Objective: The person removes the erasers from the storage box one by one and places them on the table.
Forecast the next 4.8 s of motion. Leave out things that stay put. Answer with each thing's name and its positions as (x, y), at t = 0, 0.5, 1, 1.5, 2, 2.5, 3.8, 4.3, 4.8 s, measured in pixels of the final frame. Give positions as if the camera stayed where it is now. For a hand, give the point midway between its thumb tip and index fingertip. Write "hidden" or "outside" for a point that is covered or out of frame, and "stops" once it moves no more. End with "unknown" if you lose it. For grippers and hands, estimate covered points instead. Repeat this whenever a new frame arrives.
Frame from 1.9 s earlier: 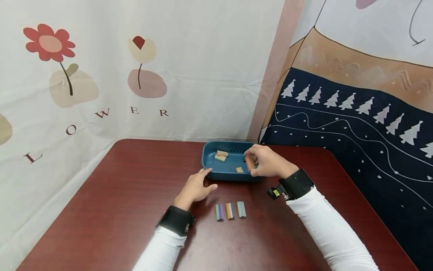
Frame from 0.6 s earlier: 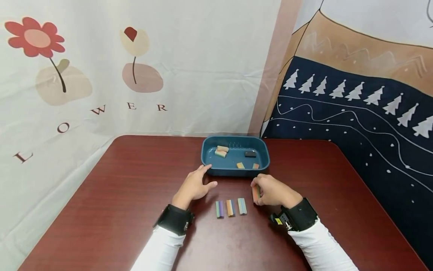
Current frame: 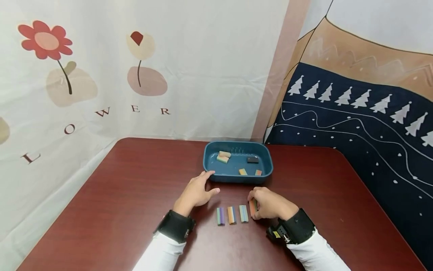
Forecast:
beige striped eraser: (225, 154) (225, 154) (225, 154) (225, 154) (225, 154) hidden hidden hidden (246, 151)
right hand: (252, 210) (251, 210) (245, 173) (234, 155) (231, 156) (225, 156) (223, 153) (230, 149) (243, 152)

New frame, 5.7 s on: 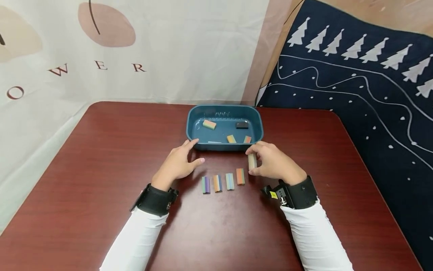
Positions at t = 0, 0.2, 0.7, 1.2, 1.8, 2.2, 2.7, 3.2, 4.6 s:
beige striped eraser: (252, 161) (251, 164) (250, 171) (249, 174) (249, 174) stops
right hand: (250, 163) (248, 167) (248, 173) (247, 176) (248, 174) (251, 152) (243, 124) (241, 122) (238, 126)

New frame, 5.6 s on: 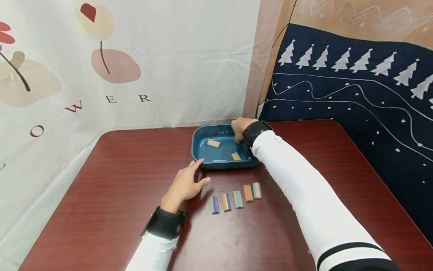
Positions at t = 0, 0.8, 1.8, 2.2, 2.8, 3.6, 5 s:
black eraser: hidden (238, 141) (258, 170) (263, 176) (263, 187) (262, 190) (264, 193)
right hand: (239, 139) (237, 146) (258, 171) (263, 179) (263, 188) (263, 191) (232, 145)

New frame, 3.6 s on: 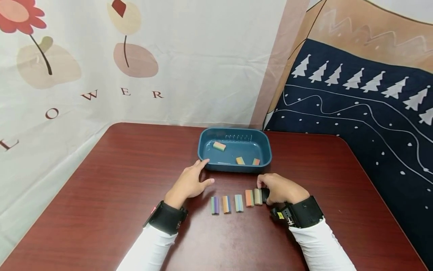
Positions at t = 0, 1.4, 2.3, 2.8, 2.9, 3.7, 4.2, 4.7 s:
green and peach eraser: (219, 146) (219, 146) (219, 146) (219, 149) (219, 149) (221, 146) (227, 143) (243, 148)
right hand: (267, 198) (240, 149) (221, 149) (219, 153) (219, 153) (218, 146) (226, 144) (243, 151)

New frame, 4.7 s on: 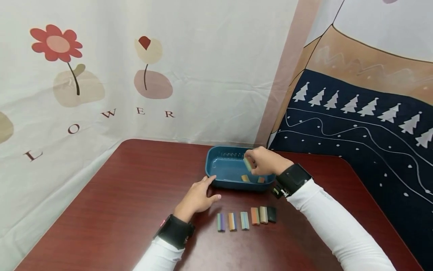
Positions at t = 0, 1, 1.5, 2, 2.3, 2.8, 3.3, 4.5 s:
green and peach eraser: (248, 163) (279, 205) (281, 211) stops
right hand: (248, 165) (279, 208) (281, 216) (280, 215) (279, 207) (279, 188) (261, 164) (243, 180)

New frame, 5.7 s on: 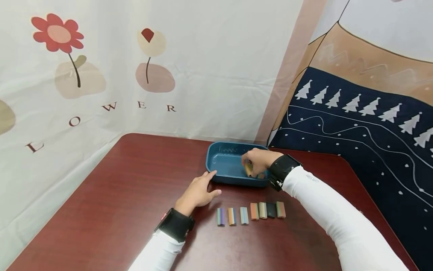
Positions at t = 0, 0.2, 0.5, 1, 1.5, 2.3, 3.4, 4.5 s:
yellow striped eraser: (248, 169) (251, 168) (257, 168) (272, 178) (282, 190) (291, 204) stops
right hand: (248, 172) (251, 170) (257, 170) (272, 180) (282, 192) (291, 207) (279, 181) (261, 171)

